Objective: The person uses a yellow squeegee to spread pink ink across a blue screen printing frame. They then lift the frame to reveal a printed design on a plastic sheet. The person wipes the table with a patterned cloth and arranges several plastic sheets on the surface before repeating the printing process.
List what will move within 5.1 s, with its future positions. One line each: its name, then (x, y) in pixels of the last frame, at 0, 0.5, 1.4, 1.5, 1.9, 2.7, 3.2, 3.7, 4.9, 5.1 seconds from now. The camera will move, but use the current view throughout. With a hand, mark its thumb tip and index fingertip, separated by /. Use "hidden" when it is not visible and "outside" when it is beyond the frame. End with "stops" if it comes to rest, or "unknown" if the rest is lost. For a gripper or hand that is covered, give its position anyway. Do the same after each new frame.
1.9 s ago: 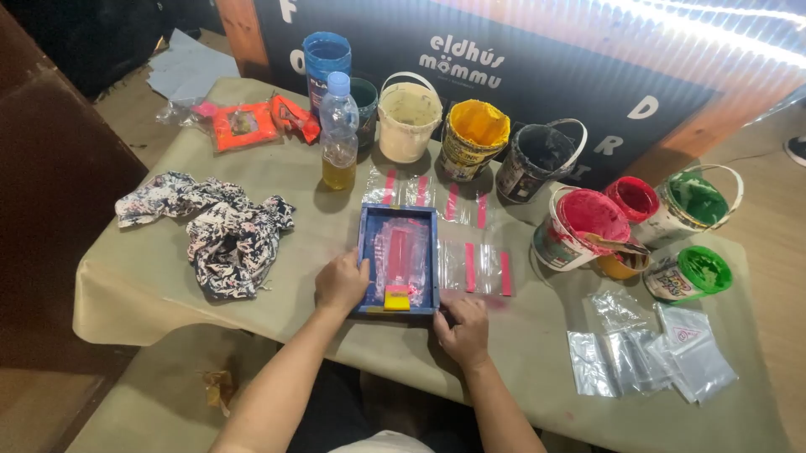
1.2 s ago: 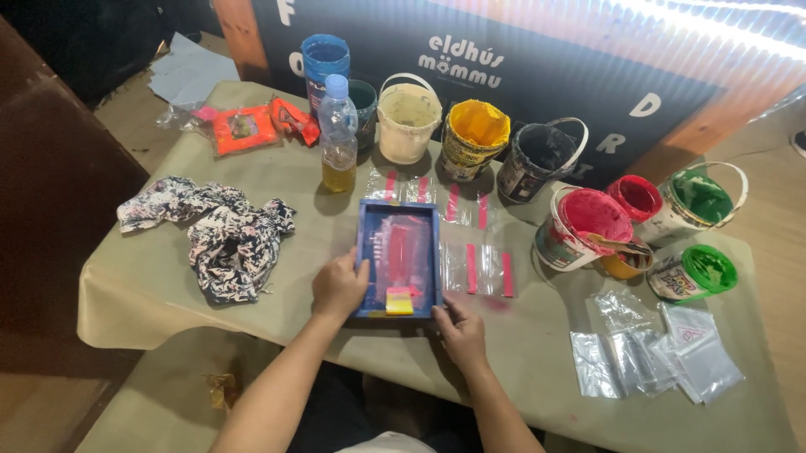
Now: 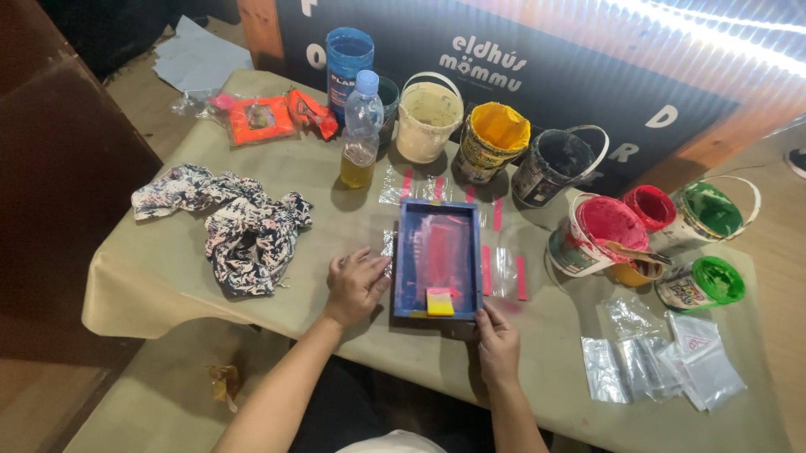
blue screen printing frame: (438, 260) (438, 265) (408, 251) (407, 250) (408, 254) stops
left hand: (389, 279)/(390, 260) (408, 335)/(398, 261) (382, 305)/(366, 250) (380, 304)/(365, 250) (386, 307)/(371, 256) (383, 311)/(375, 271) stops
right hand: (480, 312)/(478, 300) (483, 313)/(482, 299) (438, 306)/(447, 285) (435, 304)/(444, 283) (444, 305)/(451, 284) (440, 317)/(450, 291) stops

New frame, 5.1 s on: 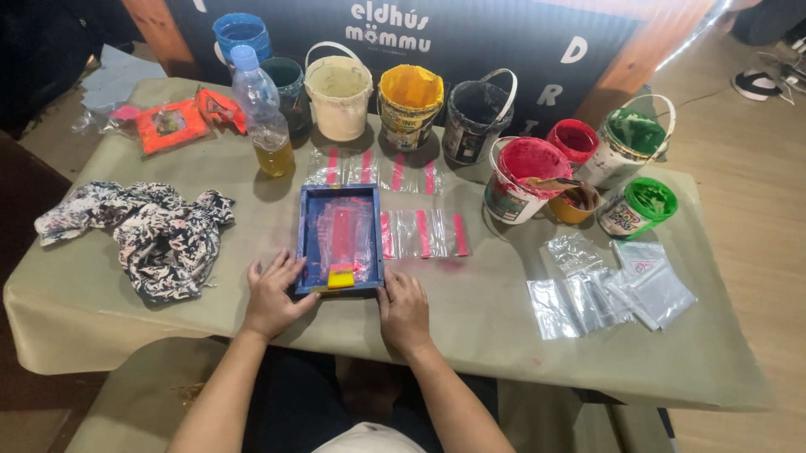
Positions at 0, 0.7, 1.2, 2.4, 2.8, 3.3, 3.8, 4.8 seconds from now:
yellow squeegee: (341, 277) (341, 277) (342, 277) (346, 233) (358, 235) (348, 256) (357, 252) (366, 195)
left hand: (320, 298)/(306, 259) (306, 250)/(293, 233) (309, 241)/(309, 221) (314, 241)/(307, 217) (312, 240)/(307, 216) stops
right hand: (378, 288)/(382, 267) (368, 288)/(370, 269) (341, 295)/(343, 289) (352, 239)/(346, 240) (359, 239)/(358, 241) (350, 263)/(352, 259) (363, 260)/(363, 260) (368, 197)/(372, 200)

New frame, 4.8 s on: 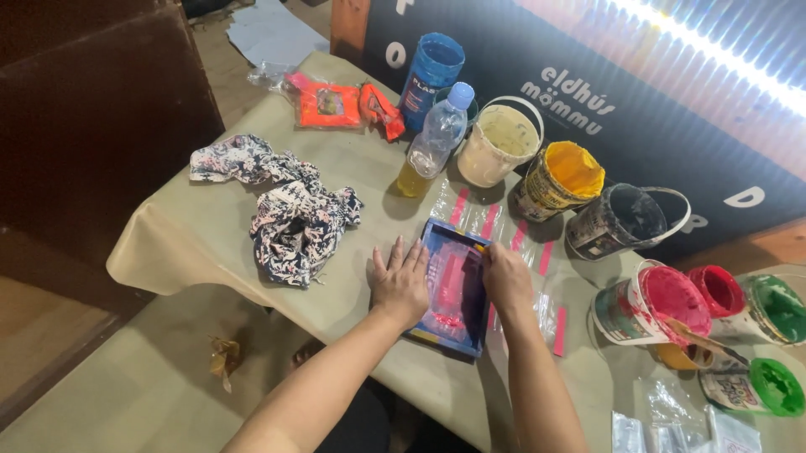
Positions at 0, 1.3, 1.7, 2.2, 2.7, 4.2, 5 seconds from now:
yellow squeegee: (480, 249) (445, 303) (468, 274) (467, 261) (456, 262) (473, 255) (459, 254)
right hand: (486, 255)/(488, 259) (454, 313)/(453, 318) (474, 279)/(478, 282) (473, 270)/(474, 271) (462, 269)/(465, 270) (477, 258)/(476, 259) (465, 256)/(465, 254)

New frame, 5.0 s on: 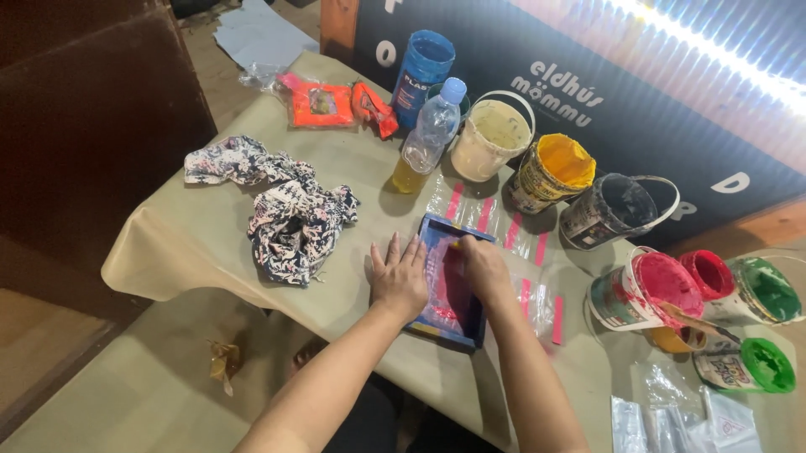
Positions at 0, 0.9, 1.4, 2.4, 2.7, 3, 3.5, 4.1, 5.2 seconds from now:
blue screen printing frame: (452, 281) (452, 281) (450, 281) (452, 277) (447, 274) (389, 252) (371, 252) stops
yellow squeegee: (457, 247) (371, 300) stops
left hand: (421, 271)/(423, 247) (420, 261)/(402, 242) (429, 271)/(410, 264) (420, 267)/(408, 253) (411, 264)/(403, 251) (359, 254)/(350, 247) (345, 243)/(333, 225) (435, 326)/(443, 311) (286, 243)/(276, 215)
right hand: (462, 249)/(462, 248) (490, 330)/(492, 320) (501, 340)/(495, 319) (500, 339)/(493, 318) (500, 341)/(494, 318) (504, 338)/(498, 316) (531, 335)/(533, 327) (547, 347)/(561, 331) (555, 345)/(559, 334)

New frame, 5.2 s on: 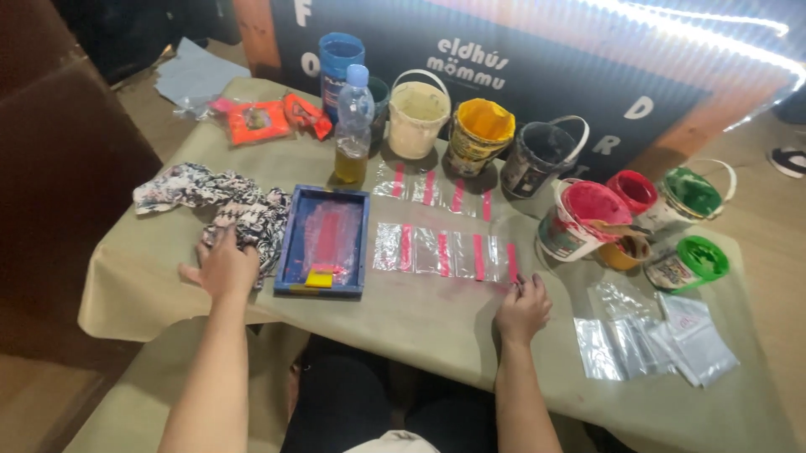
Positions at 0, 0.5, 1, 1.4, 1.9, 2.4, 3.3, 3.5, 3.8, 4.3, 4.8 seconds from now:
clear plastic sheet with pink stripes: (445, 254) (445, 254) (456, 227) (448, 208) (452, 195) (457, 176) (455, 164) (453, 171) (452, 167) (448, 171) (448, 178)
left hand: (246, 250)/(232, 227) (368, 229)/(370, 232) (387, 220)/(389, 223) (388, 223)/(390, 224) (380, 207)/(381, 207) (382, 184)/(382, 190) (383, 164)/(384, 155) (388, 168)/(383, 161) (387, 167)/(388, 161) (384, 174)/(383, 169) (386, 178)/(384, 174)
right hand: (516, 288)/(519, 278) (524, 248)/(525, 241) (501, 238)/(503, 230) (503, 239)/(506, 238) (517, 227)/(514, 220) (524, 206)/(519, 200) (513, 202)/(513, 195) (509, 217)/(507, 212) (513, 208)/(510, 204) (503, 208)/(503, 211) (499, 214)/(499, 209)

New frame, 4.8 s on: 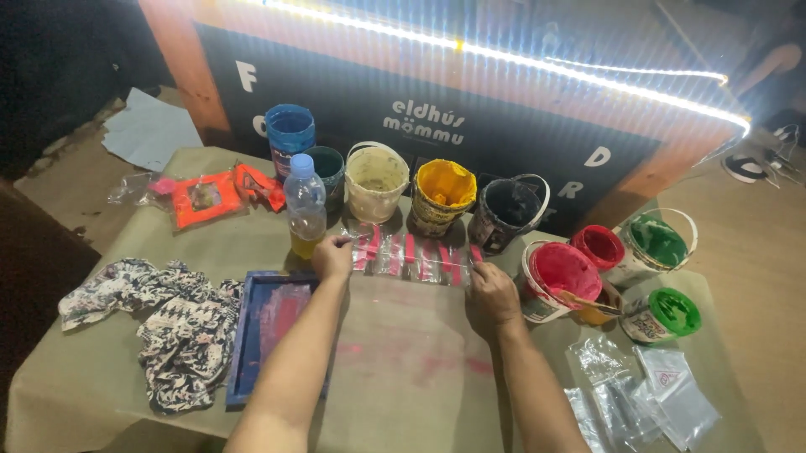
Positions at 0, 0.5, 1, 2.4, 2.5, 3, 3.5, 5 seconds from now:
black and white patterned cloth: (171, 327) (171, 327) (171, 327) (171, 327) (171, 327) (176, 336) (311, 431) (433, 339)
left hand: (351, 244)/(349, 239) (352, 245)/(351, 241) (350, 248)/(351, 243) (310, 256)/(307, 247) (266, 263)/(259, 256) (158, 319)/(142, 319) (318, 358)/(321, 350) (359, 344)/(349, 330)
right hand: (471, 280)/(470, 274) (472, 276)/(471, 273) (470, 280)/(470, 281) (482, 292)/(480, 282) (477, 293)/(475, 284) (365, 339)/(361, 335) (353, 417)/(352, 394) (359, 303)/(380, 297)

